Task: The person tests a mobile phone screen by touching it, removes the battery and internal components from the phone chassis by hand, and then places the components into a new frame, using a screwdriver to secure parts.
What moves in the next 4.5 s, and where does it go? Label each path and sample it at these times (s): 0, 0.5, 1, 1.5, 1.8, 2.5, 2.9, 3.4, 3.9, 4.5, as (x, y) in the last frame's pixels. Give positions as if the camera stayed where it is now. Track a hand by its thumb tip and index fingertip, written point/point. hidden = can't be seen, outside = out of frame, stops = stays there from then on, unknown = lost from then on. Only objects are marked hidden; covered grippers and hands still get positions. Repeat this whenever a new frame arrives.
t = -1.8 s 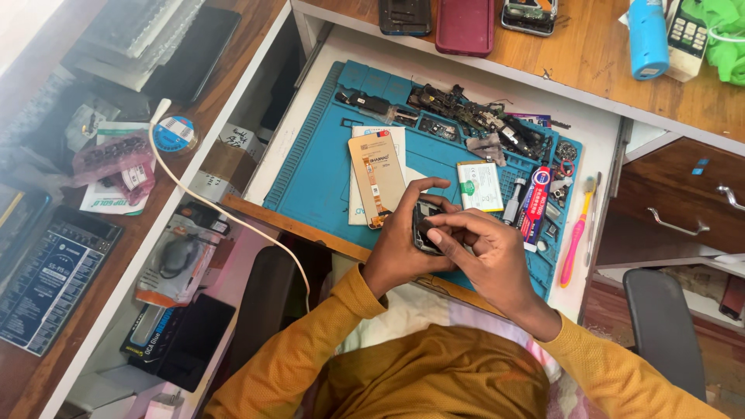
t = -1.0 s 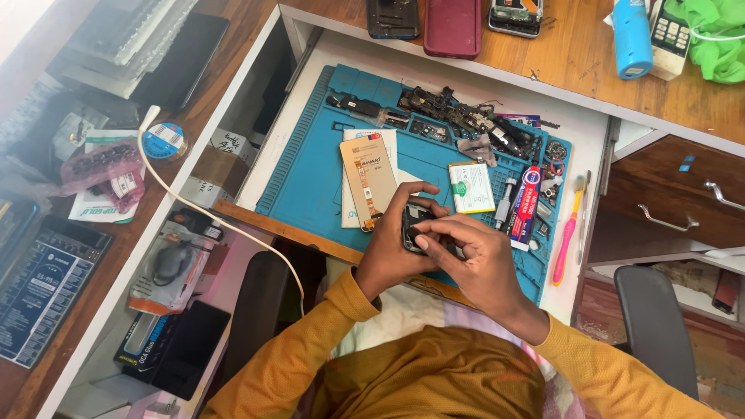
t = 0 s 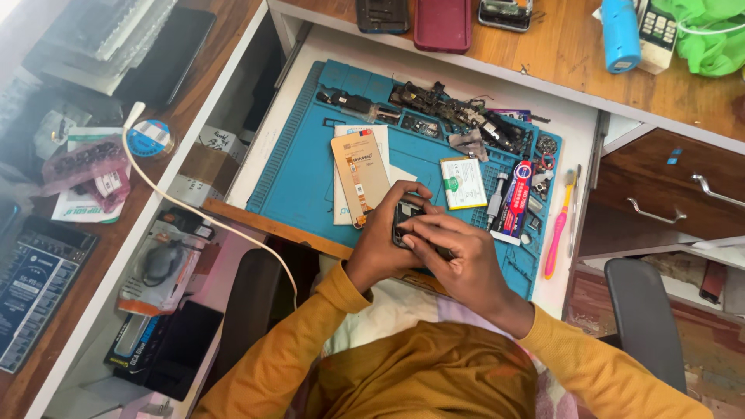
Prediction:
gray and black phone chassis: (421, 235) (423, 234) (422, 235) (434, 231) (425, 242) (435, 259) (435, 258) (437, 260) (438, 259) (428, 255)
left hand: (441, 250)/(426, 193) (441, 258)/(426, 194) (443, 260)/(428, 192) (414, 198)/(398, 147) (396, 194)/(436, 174) (409, 207)/(458, 221) (411, 206)/(460, 227) (416, 208)/(463, 220) (420, 201)/(467, 214) (410, 201)/(447, 192)
right hand: (410, 243)/(407, 225) (411, 237)/(410, 220) (411, 246)/(405, 230) (441, 215)/(435, 195) (446, 206)/(445, 187) (441, 207)/(441, 191) (441, 208)/(441, 192) (440, 211)/(442, 192) (435, 211)/(437, 192) (422, 229)/(424, 207)

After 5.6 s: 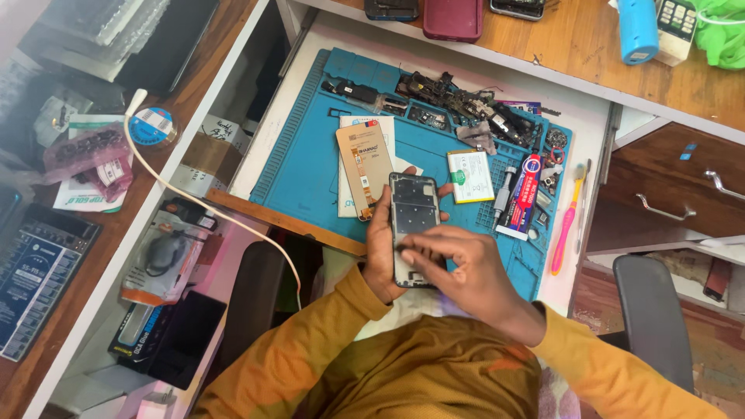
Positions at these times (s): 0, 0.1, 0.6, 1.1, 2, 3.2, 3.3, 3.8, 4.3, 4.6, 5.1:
gray and black phone chassis: (416, 229) (418, 227) (412, 228) (413, 225) (428, 245) (439, 216) (441, 216) (451, 236) (449, 237) (450, 238) (445, 240)
left hand: (384, 185)/(416, 167) (385, 183)/(416, 166) (379, 184)/(406, 166) (383, 179)/(411, 158) (414, 189)/(449, 177) (465, 249)/(430, 169) (465, 251)/(413, 164) (473, 271)/(446, 181) (470, 266)/(443, 179) (472, 267)/(447, 182) (467, 270)/(448, 207)
right hand: (410, 258)/(406, 239) (409, 257)/(407, 237) (405, 277)/(398, 261) (406, 281)/(398, 266) (506, 171)/(491, 181) (512, 171)/(502, 175) (488, 187)/(473, 187) (444, 217)/(440, 192) (442, 214)/(440, 198) (444, 215)/(443, 199) (438, 221)/(439, 200)

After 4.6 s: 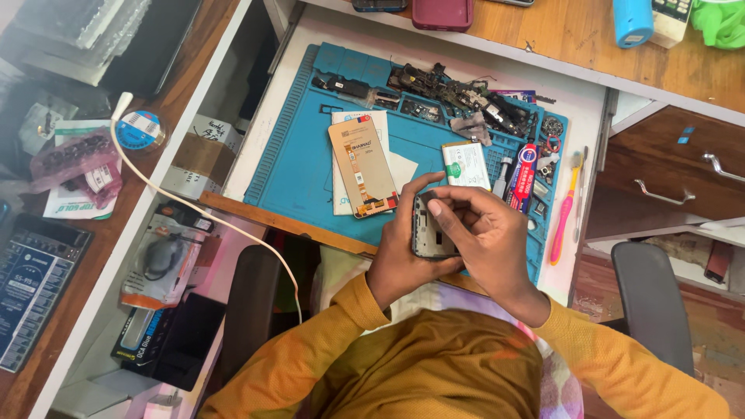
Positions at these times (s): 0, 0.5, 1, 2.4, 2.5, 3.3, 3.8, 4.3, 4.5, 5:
gray and black phone chassis: (443, 230) (438, 233) (436, 234) (454, 253) (459, 252) (437, 244) (436, 246) (426, 243) stops
left hand: (466, 259)/(438, 174) (462, 262)/(441, 199) (457, 267)/(436, 176) (459, 278)/(441, 211) (459, 267)/(434, 179) (407, 193)/(443, 161) (399, 196)/(441, 166) (399, 188)/(438, 166) (407, 187)/(461, 212) (398, 198)/(440, 175)
right hand: (436, 208)/(435, 191) (430, 214)/(431, 193) (425, 220)/(425, 201) (428, 240)/(419, 229) (436, 220)/(427, 207) (440, 189)/(442, 173) (442, 189)/(445, 174) (427, 205)/(426, 187) (433, 188)/(436, 170) (428, 202)/(430, 184)

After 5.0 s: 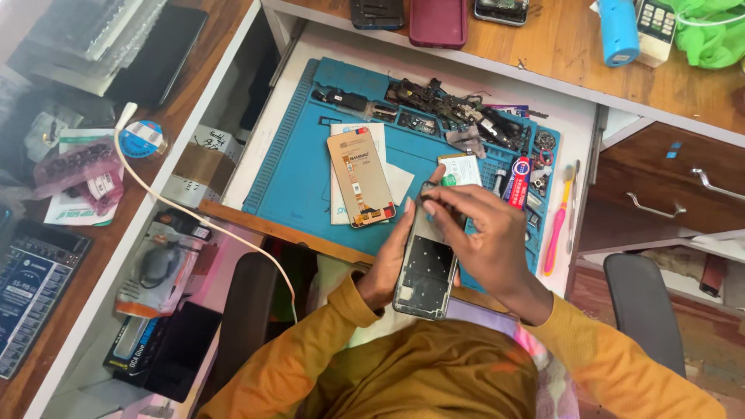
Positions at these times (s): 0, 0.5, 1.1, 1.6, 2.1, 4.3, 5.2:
gray and black phone chassis: (431, 253) (422, 234) (400, 222) (414, 230) (359, 188) (334, 166) (355, 167)
shiny silver smartphone: hidden hidden hidden hidden hidden (621, 16) (491, 195)
left hand: (400, 208)/(440, 186) (389, 193)/(416, 164) (370, 181)/(417, 184) (385, 190)/(418, 178) (316, 153)/(371, 142) (387, 170)/(338, 117) (420, 213)/(426, 173)
right hand: (429, 212)/(430, 194) (406, 258)/(404, 240) (400, 276)/(391, 262) (430, 284)/(403, 279) (479, 186)/(470, 193) outside/(645, 3) (527, 208)/(524, 192)

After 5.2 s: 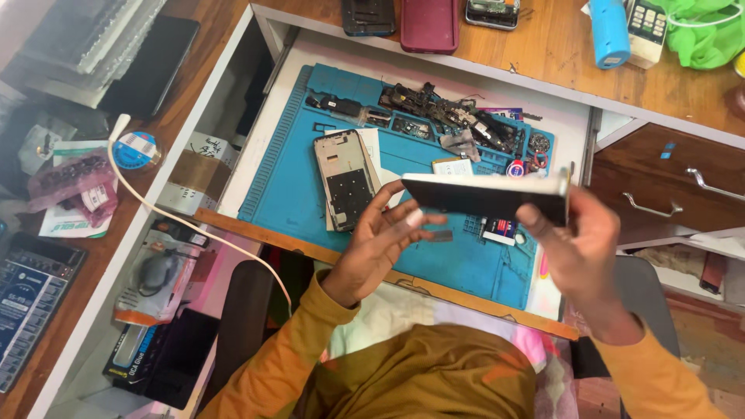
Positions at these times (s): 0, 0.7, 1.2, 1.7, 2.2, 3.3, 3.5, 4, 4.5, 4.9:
shiny silver smartphone: (485, 198) (411, 232) (417, 233) (409, 229) (399, 228) (392, 228) (391, 228) (400, 217) (406, 221) (421, 224)
left hand: (414, 217)/(421, 177) (413, 229)/(379, 153) (426, 233)/(396, 168) (405, 224)/(380, 158) (393, 226)/(370, 168) (384, 277)/(356, 164) (386, 268)/(361, 158) (406, 217)/(375, 155) (412, 221)/(379, 161) (436, 262)/(390, 160)
right hand: (521, 211)/(518, 194) (456, 268)/(438, 230) (455, 279)/(436, 231) (455, 280)/(440, 236) (447, 287)/(447, 256) (443, 293)/(429, 262) (431, 298)/(421, 257) (438, 275)/(426, 236) (440, 277)/(428, 234) (446, 279)/(436, 236)

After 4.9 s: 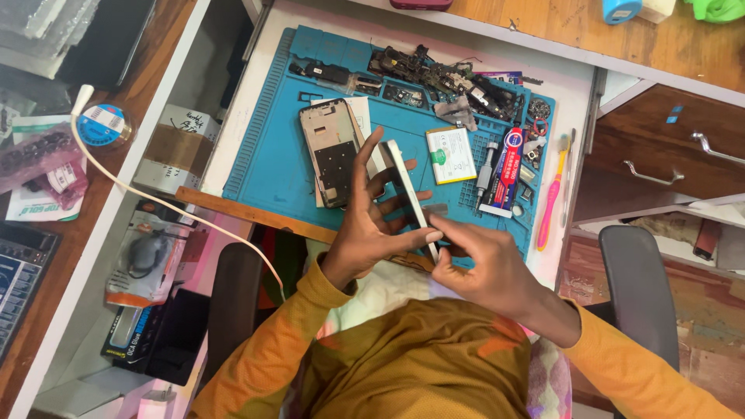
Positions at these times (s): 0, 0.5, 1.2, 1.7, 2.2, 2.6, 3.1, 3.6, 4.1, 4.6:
shiny silver smartphone: (413, 201) (395, 208) (381, 195) (380, 199) (363, 198) (364, 200) (378, 202) (374, 199) (357, 198) (357, 197)
red and blue glue tube: (505, 171) (505, 171) (498, 173) (506, 183) (502, 177) (480, 193) (473, 245) (467, 256) (493, 198) (474, 200)
left hand: (430, 240)/(378, 133) (415, 248)/(362, 137) (378, 226)/(346, 125) (376, 226)/(350, 128) (349, 246)/(369, 125) (363, 247)/(354, 124) (401, 243)/(340, 125) (409, 250)/(333, 130) (363, 245)/(342, 129) (377, 250)/(330, 127)
right hand: (439, 257)/(429, 213) (430, 260)/(419, 211) (505, 120)/(522, 120) (508, 125)/(509, 128) (496, 137)/(481, 138) (449, 198)/(450, 175) (421, 271)/(412, 223) (424, 257)/(410, 231) (474, 203)/(481, 146) (460, 228)/(460, 194)

